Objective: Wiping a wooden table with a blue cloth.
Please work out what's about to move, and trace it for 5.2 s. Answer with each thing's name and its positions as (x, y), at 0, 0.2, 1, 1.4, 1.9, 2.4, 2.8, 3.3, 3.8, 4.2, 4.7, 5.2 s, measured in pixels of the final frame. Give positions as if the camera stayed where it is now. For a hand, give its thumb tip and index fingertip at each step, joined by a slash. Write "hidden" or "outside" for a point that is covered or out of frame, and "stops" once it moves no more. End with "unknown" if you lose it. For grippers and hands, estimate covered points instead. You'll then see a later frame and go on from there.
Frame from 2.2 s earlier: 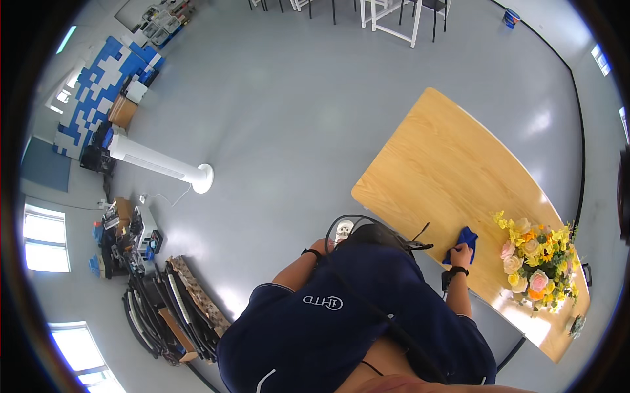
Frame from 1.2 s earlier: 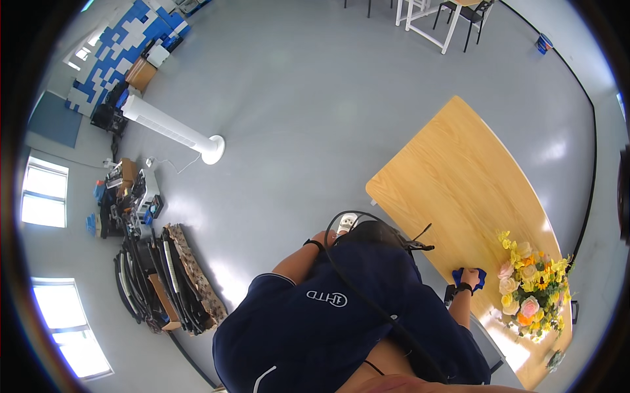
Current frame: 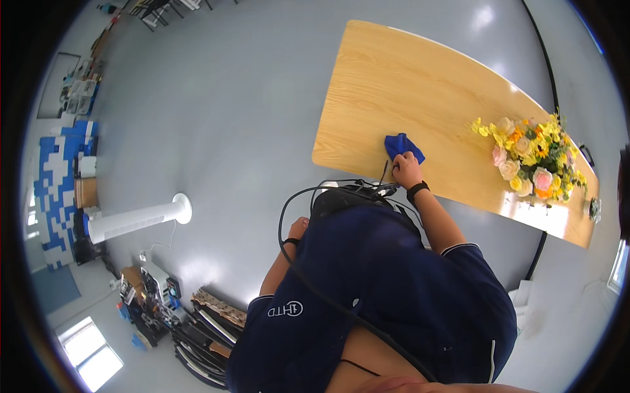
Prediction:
blue cloth: (404, 149) (435, 162) (482, 183) stops
left hand: (308, 220)/(307, 220) (318, 215)/(317, 214) (346, 213)/(339, 214) (347, 215)/(342, 216) (344, 217)/(342, 216) (347, 219)/(342, 217) (348, 220)/(343, 218) (346, 219)/(341, 218) (343, 218)/(341, 217) (347, 220)/(344, 218) (345, 220)/(345, 217) (337, 218)/(338, 217)
right hand: (399, 166)/(398, 164) (428, 175)/(428, 172) (473, 186)/(475, 184) stops

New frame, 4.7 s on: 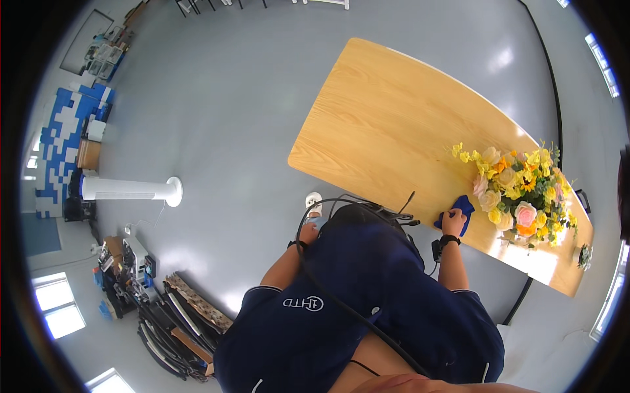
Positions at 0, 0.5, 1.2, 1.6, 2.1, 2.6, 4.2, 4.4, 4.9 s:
blue cloth: (459, 211) (460, 212) (400, 166) (343, 144) (378, 157) (451, 210) (365, 151) (406, 173) (456, 213)
left hand: (315, 228)/(316, 225) (307, 224)/(308, 224) (273, 223)/(274, 225) (265, 236)/(265, 236) (284, 220)/(284, 220) (322, 211)/(321, 211) (276, 227)/(275, 228) (293, 217)/(293, 217) (319, 216)/(318, 218)
right hand: (449, 213)/(453, 211) (451, 211)/(453, 210) (386, 165)/(390, 163) (331, 155)/(333, 149) (375, 176)/(371, 171) (440, 218)/(443, 213) (359, 165)/(359, 160) (397, 187)/(397, 182) (447, 216)/(448, 214)

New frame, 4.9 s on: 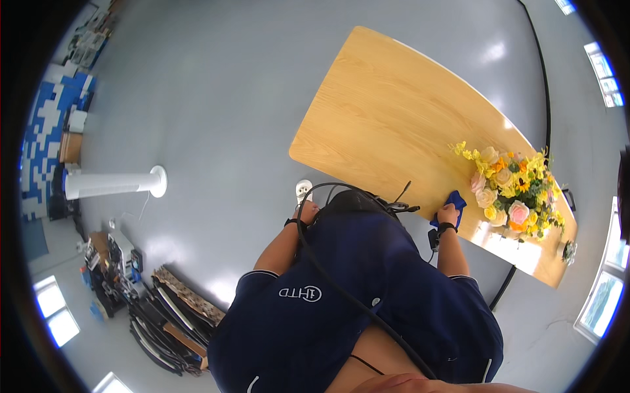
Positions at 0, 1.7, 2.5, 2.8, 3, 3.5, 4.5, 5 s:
blue cloth: (453, 207) (368, 145) (452, 201) (456, 202) (448, 193) (344, 142) (457, 210) (456, 212)
left hand: (318, 209)/(317, 209) (284, 223)/(285, 223) (308, 213)/(309, 213) (279, 233)/(280, 233) (281, 235)/(282, 235) (262, 226)/(263, 226) (311, 203)/(309, 207) (297, 208)/(297, 208)
right hand: (445, 210)/(446, 207) (371, 163)/(370, 161) (444, 213)/(445, 212) (443, 204)/(446, 204) (430, 189)/(434, 190) (341, 154)/(333, 135) (449, 217)/(456, 204) (446, 207)/(456, 201)

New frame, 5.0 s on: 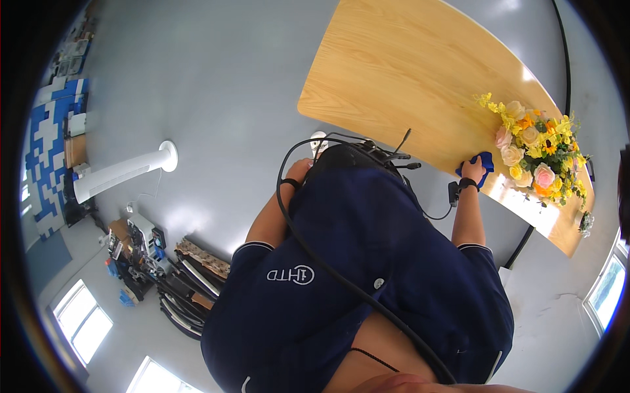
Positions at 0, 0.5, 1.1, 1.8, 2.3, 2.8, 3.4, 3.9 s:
blue cloth: (479, 167) (394, 102) (397, 106) (469, 146) (464, 161) (469, 171) (469, 170) (479, 175)
left hand: (311, 165)/(311, 165) (271, 182)/(270, 180) unknown
right hand: (469, 161)/(479, 155) (379, 109)/(384, 95) (393, 125)/(386, 113) (454, 156)/(458, 144) (449, 165)/(454, 155) (452, 199)/(470, 192) (454, 326)/(463, 331) (456, 327)/(463, 330)

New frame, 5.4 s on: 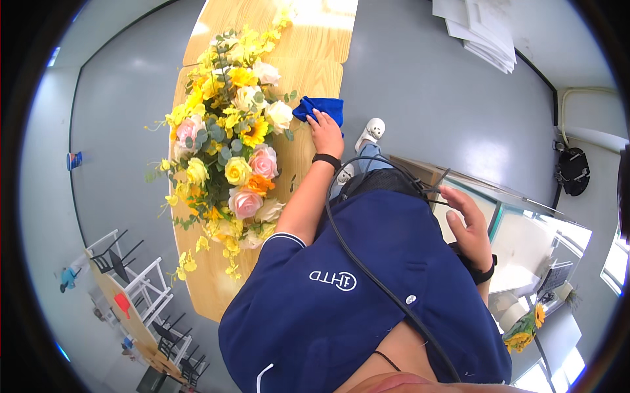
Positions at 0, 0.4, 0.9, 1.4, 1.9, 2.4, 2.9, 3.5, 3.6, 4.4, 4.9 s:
blue cloth: (320, 111) (323, 71) (322, 42) (317, 6) outside outside outside outside outside outside outside
left hand: (330, 126)/(322, 113) (338, 89)/(323, 77) (333, 61)/(319, 51) (336, 27)/(312, 21) outside outside outside outside outside outside outside
right hand: (452, 214)/(451, 189) (507, 124)/(503, 107) (504, 98)/(499, 85) (491, 33)/(486, 25) outside outside outside outside outside outside unknown

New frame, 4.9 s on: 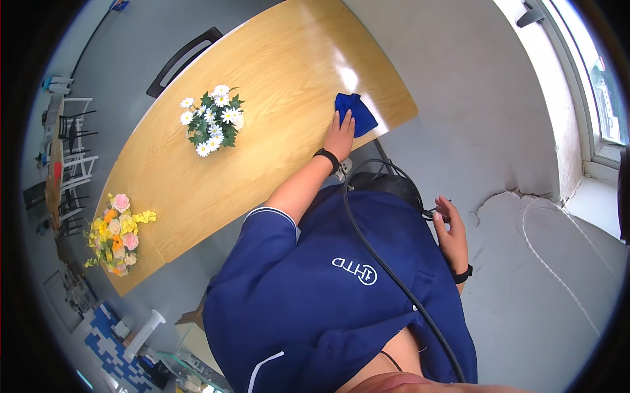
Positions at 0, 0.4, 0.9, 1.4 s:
blue cloth: (354, 114) (333, 132) (285, 176) (279, 178)
left hand: (348, 135)/(352, 119) (331, 153)/(332, 138) (293, 193)/(287, 178) (282, 194)/(278, 181)

